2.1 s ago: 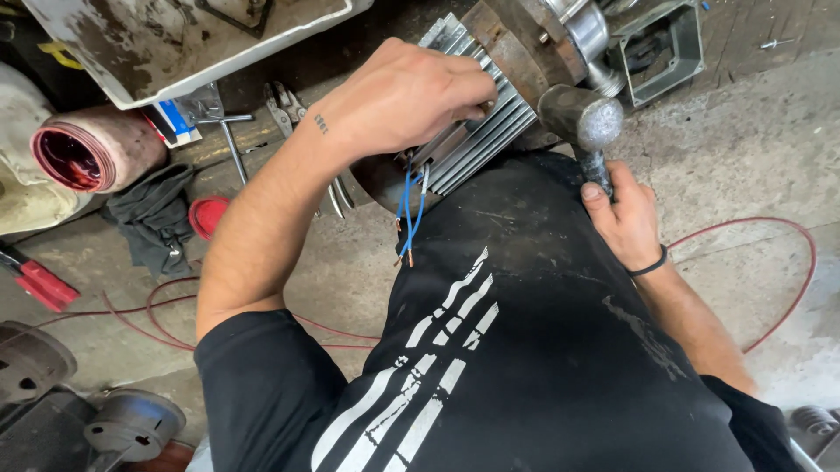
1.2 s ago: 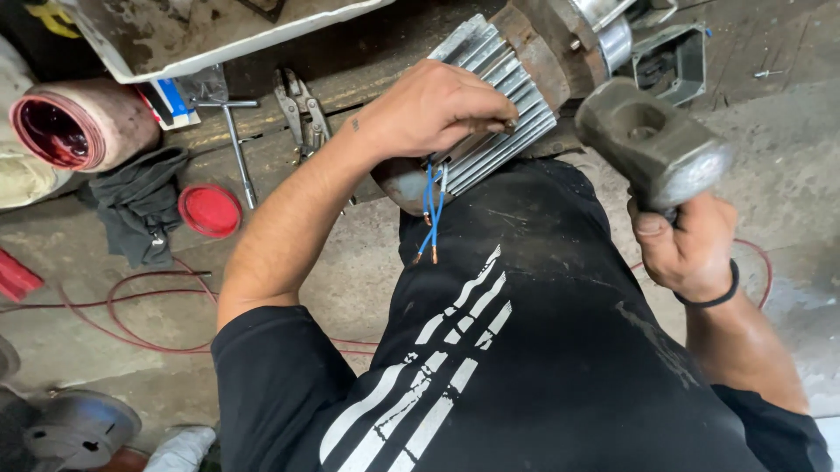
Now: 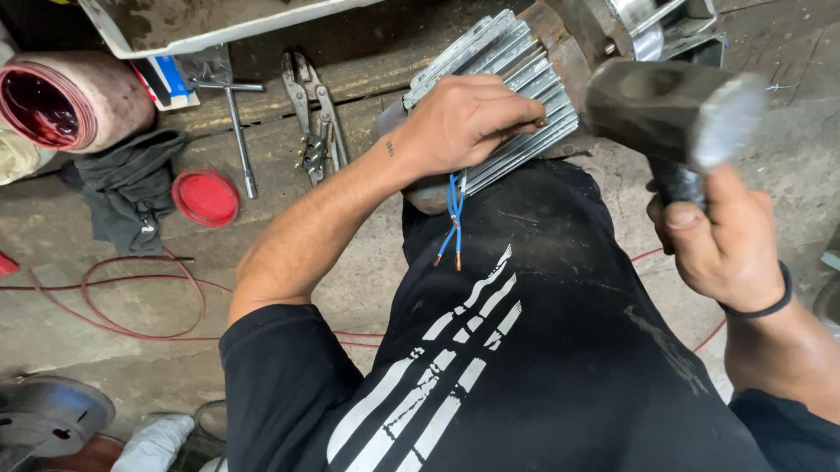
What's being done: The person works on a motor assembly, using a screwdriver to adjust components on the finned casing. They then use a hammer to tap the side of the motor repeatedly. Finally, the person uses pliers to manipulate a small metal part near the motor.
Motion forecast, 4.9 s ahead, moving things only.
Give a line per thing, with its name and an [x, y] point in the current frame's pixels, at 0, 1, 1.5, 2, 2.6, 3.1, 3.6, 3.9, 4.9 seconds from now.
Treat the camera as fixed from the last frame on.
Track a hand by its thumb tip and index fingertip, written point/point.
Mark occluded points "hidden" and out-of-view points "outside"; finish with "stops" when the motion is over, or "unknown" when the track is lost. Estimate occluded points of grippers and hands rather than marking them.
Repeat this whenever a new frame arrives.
short-handled steel sledge hammer: [675, 160] [649, 160] [638, 158] [638, 154] [622, 178] [654, 183] [599, 166] [638, 168] [675, 147]
small thin metal punch: [538, 122] hidden hidden hidden [553, 94] [546, 117] hidden hidden hidden
left hand: [535, 123]/[538, 117] [516, 143]/[527, 131] [520, 148]/[520, 137] [351, 181]/[371, 189] [545, 103]/[544, 98] [538, 119]/[546, 110] [508, 123]/[522, 124] [510, 119]/[547, 120] [537, 119]/[540, 113]
right hand: [673, 208]/[670, 177] [657, 203]/[640, 208] [647, 200]/[619, 202] [645, 193]/[614, 198] [620, 220]/[601, 222] [644, 234]/[627, 223] [604, 215]/[620, 182] [634, 219]/[642, 186] [666, 206]/[664, 175]

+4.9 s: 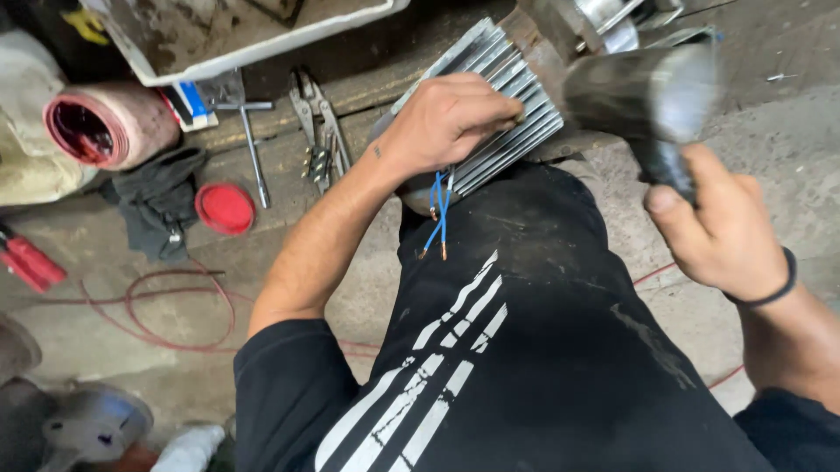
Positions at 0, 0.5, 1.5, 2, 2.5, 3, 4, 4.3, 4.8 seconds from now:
short-handled steel sledge hammer: [654, 142] [625, 146] [645, 118] [626, 145] [610, 155] [612, 152] [616, 158] [612, 157] [612, 149]
small thin metal punch: hidden [518, 112] [542, 90] hidden hidden hidden hidden hidden hidden
left hand: [511, 122]/[515, 115] [518, 119]/[514, 110] [542, 106]/[531, 74] [480, 149]/[489, 132] [479, 146]/[491, 141] [569, 96]/[553, 100] [478, 179]/[492, 173] [517, 150]/[508, 144] [482, 168]/[476, 176]
right hand: [646, 199]/[649, 171] [626, 192]/[644, 187] [647, 162]/[634, 163] [632, 185]/[615, 189] [614, 194]/[616, 197] [612, 192]/[612, 197] [619, 194]/[611, 196] [615, 195]/[612, 200] [608, 190]/[610, 199]

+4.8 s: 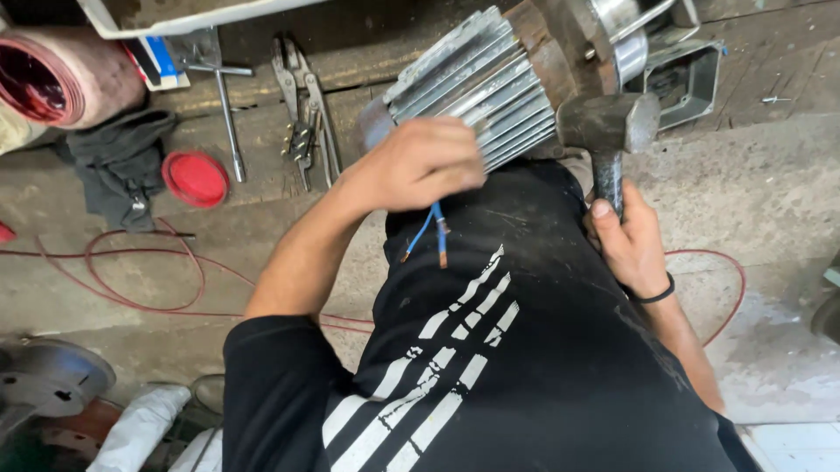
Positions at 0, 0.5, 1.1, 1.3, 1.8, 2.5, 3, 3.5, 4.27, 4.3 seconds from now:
short-handled steel sledge hammer: [606, 160] [594, 178] [580, 210] [575, 203] [537, 164] [788, 91] [734, 148] [779, 89] [642, 204] [642, 204]
left hand: [474, 175]/[467, 179] [584, 135]/[516, 149] [451, 137]/[447, 114] [454, 150]/[464, 113] [354, 197]/[327, 165] [394, 227]/[393, 221] [353, 129]/[349, 118] [337, 150]/[329, 125] [348, 195]/[348, 179] [349, 194]/[350, 179]
right hand: [597, 203]/[597, 209] [591, 204]/[597, 212] [577, 230]/[578, 232] [577, 225]/[584, 211] [595, 141]/[607, 107] [755, 103]/[748, 80] [715, 128]/[719, 138] [773, 94]/[809, 78] [526, 190]/[526, 182] [514, 197]/[514, 190]

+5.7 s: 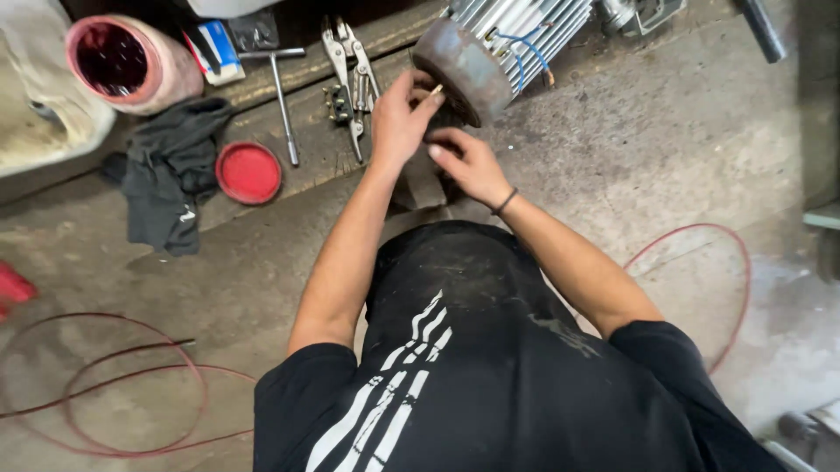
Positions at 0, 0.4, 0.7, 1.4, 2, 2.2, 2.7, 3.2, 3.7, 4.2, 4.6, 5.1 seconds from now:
finned electric pump motor: [525, 24] [525, 24] [525, 24] [525, 24] outside outside [501, 10] outside outside outside outside outside
small thin metal punch: [434, 92] [434, 106] [432, 110] hidden hidden hidden hidden hidden hidden hidden hidden hidden
left hand: [439, 99]/[432, 88] [432, 114]/[430, 98] [429, 113]/[428, 97] [401, 65]/[407, 55] [432, 41]/outside outside outside outside [389, 48]/[381, 45] [392, 72]/[388, 65] [363, 93]/[366, 88] [375, 112]/[363, 105]
right hand: [433, 151]/[430, 142] [423, 135]/[418, 124] [417, 133]/[411, 131] [430, 134]/[446, 134] [470, 94]/[518, 75] [549, 79]/[557, 72] [588, 7]/[581, 23] outside outside [448, 22]/[465, 15] [448, 25]/[462, 21] [539, 14]/[523, 5]

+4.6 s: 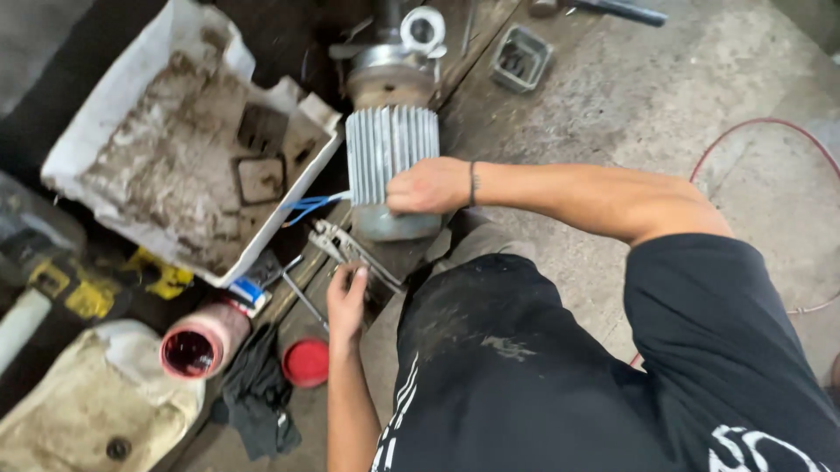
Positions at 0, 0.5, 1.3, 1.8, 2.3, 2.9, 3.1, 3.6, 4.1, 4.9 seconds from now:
silver locking pliers: [349, 254] [349, 254] [329, 259] [325, 284] [401, 206] [397, 195] [399, 193] [410, 192] [390, 187] [404, 208]
left hand: [364, 270]/[364, 262] [381, 263]/[369, 262] [362, 276]/[325, 281] [374, 287]/[305, 273] [411, 223]/[388, 199] [395, 209]/[386, 203] [402, 208]/[389, 211] [411, 205]/[403, 207] [411, 203]/[399, 203] [410, 201]/[381, 213]
right hand: [394, 215]/[402, 203] [449, 178]/[435, 177] [482, 152]/[477, 150] [440, 268]/[422, 268] [418, 212]/[336, 175] [420, 188]/[351, 172] [420, 195]/[356, 188] [449, 182]/[378, 205] [382, 217]/[376, 218] [454, 173]/[384, 199]

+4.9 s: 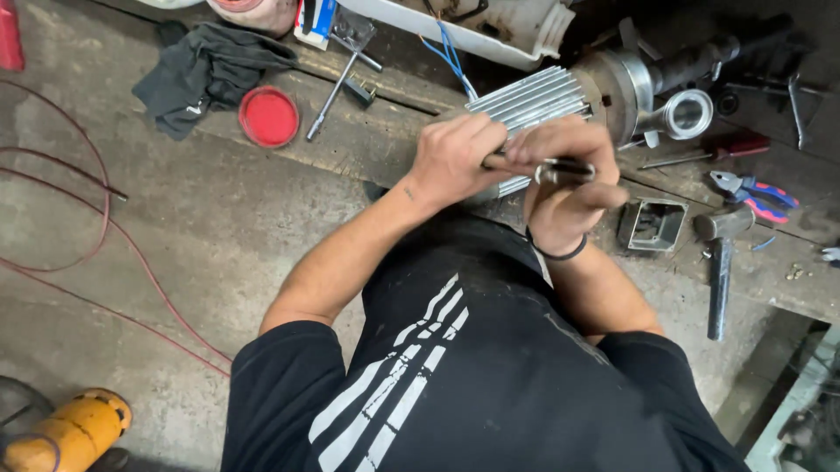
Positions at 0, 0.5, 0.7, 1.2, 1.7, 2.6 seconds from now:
silver locking pliers: [541, 167] [542, 152] [541, 142] [541, 175] [566, 132] [540, 193]
left hand: [523, 170]/[501, 143] [521, 175]/[486, 152] [522, 166]/[490, 155] [503, 172]/[508, 169] [517, 185]/[512, 151] [514, 173]/[521, 152]
right hand: [633, 208]/[549, 141] [687, 125]/[528, 119] [634, 156]/[529, 120] [630, 170]/[503, 158] [641, 56]/[514, 156] [660, 228]/[535, 162]

